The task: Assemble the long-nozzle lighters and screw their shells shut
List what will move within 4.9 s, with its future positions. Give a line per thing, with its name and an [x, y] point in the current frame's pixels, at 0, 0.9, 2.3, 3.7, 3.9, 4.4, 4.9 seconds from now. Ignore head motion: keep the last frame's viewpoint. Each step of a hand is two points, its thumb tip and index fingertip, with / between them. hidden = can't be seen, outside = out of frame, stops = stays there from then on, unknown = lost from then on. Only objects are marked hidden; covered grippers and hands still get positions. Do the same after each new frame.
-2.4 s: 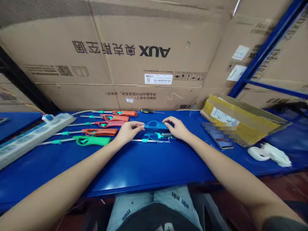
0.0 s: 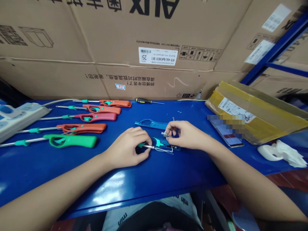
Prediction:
blue lighter shell cover half: [152, 124] [152, 124] [152, 124] [152, 124] [152, 124] [157, 114] [160, 114]
blue lighter shell base half: [160, 143] [160, 144] [160, 147] [132, 186] [134, 189] [145, 155] [146, 146]
metal nozzle with wired igniter: [145, 146] [144, 147] [144, 148] [128, 150] [136, 151] [157, 133] [154, 132]
teal plastic trigger: [158, 142] [158, 142] hidden [169, 133] [168, 131] [171, 126] [175, 128]
left hand: [148, 149]/[151, 147] [152, 152]/[152, 147] [145, 149]/[149, 149] [139, 185]/[141, 174] [139, 194]/[149, 182] [139, 164]/[159, 163] [158, 151]/[154, 128]
right hand: [169, 140]/[168, 137] [162, 136]/[162, 136] [161, 150]/[156, 141] [164, 138]/[165, 132] [163, 135]/[164, 130] [164, 129]/[167, 125] [166, 131]/[168, 128]

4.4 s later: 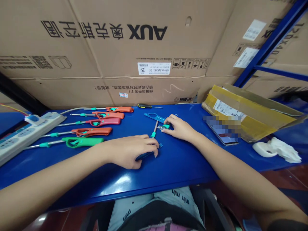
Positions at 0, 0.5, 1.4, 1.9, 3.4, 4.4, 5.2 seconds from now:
blue lighter shell cover half: [155, 117] [158, 117] [156, 116] [161, 119] [144, 123] stops
blue lighter shell base half: [146, 154] [146, 146] [154, 151] [144, 156] [157, 151] [157, 146] [157, 146]
metal nozzle with wired igniter: [154, 133] [152, 133] [167, 141] [166, 140] [166, 140] [167, 137] [165, 130]
teal plastic trigger: [166, 126] [170, 128] [164, 133] [164, 133] hidden hidden hidden
left hand: [140, 160]/[157, 159] [156, 149]/[153, 129] [163, 151]/[165, 138] [161, 127]/[160, 125] [153, 157]/[157, 146] [143, 140]/[144, 140] [142, 137]/[142, 136]
right hand: [162, 131]/[165, 126] [164, 132]/[166, 129] [161, 124]/[159, 121] [167, 121]/[165, 120] [169, 127]/[165, 125] [167, 127]/[165, 127] [162, 132]/[163, 132]

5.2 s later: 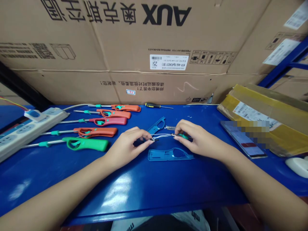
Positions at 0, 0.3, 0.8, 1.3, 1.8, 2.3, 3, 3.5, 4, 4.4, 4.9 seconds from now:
blue lighter shell base half: [170, 155] [170, 155] [170, 155] [170, 155] [171, 154] [157, 145] [161, 148] [161, 148] [162, 145] stops
metal nozzle with wired igniter: [180, 136] [180, 138] [182, 141] [183, 141] [185, 132] [182, 135] [181, 144] [182, 145] [184, 144] [180, 144] [178, 144]
left hand: [152, 142]/[152, 141] [151, 144]/[154, 139] [151, 140]/[152, 136] [151, 140]/[152, 136] [157, 152]/[155, 142] [151, 154]/[152, 149] [149, 146]/[154, 147] [154, 149]/[158, 144] [152, 145]/[158, 143] [159, 148]/[163, 141] [169, 146]/[166, 144]
right hand: [176, 138]/[177, 138] [176, 139]/[177, 139] [177, 143]/[180, 143] [178, 142]/[181, 142] [179, 134]/[178, 136] [184, 136]/[183, 138] [179, 149]/[177, 144] [178, 149]/[179, 147] [184, 145]/[179, 145] [175, 146]/[173, 146] [172, 148]/[170, 143]

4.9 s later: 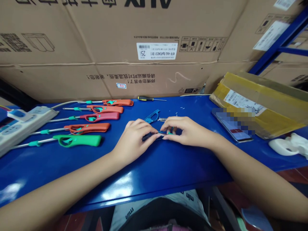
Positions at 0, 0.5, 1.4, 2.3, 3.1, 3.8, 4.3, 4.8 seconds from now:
teal plastic trigger: [173, 126] [173, 126] [173, 126] [171, 124] [171, 124] [165, 124] [160, 126] [163, 122]
left hand: [160, 136]/[158, 135] [161, 134]/[160, 135] [159, 140]/[160, 132] [159, 142]/[161, 132] [148, 136]/[151, 137] [152, 132]/[154, 132] [154, 133]/[154, 132] [155, 135]/[155, 132]
right hand: [163, 138]/[162, 134] [168, 136]/[166, 135] [172, 136]/[171, 139] [175, 130]/[175, 130] [173, 128]/[172, 125] [167, 129]/[166, 124] [163, 132]/[160, 126] [165, 119]/[161, 122]

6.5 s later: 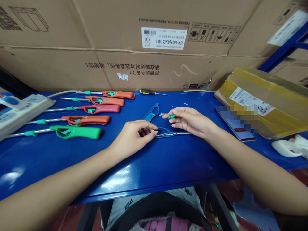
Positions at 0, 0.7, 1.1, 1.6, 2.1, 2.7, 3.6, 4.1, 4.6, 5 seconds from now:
teal plastic trigger: [172, 116] [167, 122] [165, 127] [164, 126] [163, 127] [163, 130] [164, 128] stops
right hand: [170, 112]/[170, 114] [166, 126]/[164, 123] [165, 130]/[164, 127] [164, 129]/[161, 123] [163, 130]/[161, 121] [162, 132]/[163, 128] [162, 131]/[166, 127] [163, 132]/[166, 129] [168, 134]/[167, 128] [168, 134]/[168, 129]

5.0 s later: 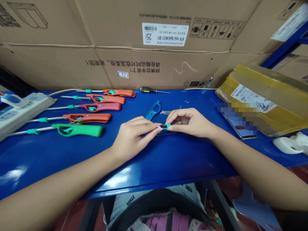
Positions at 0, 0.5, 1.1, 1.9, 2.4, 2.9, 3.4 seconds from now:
blue lighter shell base half: [160, 133] [160, 133] [160, 133] [160, 133] [155, 134] [166, 133] [167, 132]
left hand: [160, 131]/[163, 128] [160, 130]/[163, 129] [160, 129]/[160, 130] [155, 130]/[156, 129] [154, 130]/[154, 130] [164, 130]/[165, 131] [160, 132]/[161, 130]
right hand: [170, 131]/[169, 127] [167, 129]/[168, 127] [163, 126]/[165, 126] [164, 133]/[161, 125] [164, 133]/[161, 128] [174, 132]/[171, 128] [171, 130]/[166, 127]

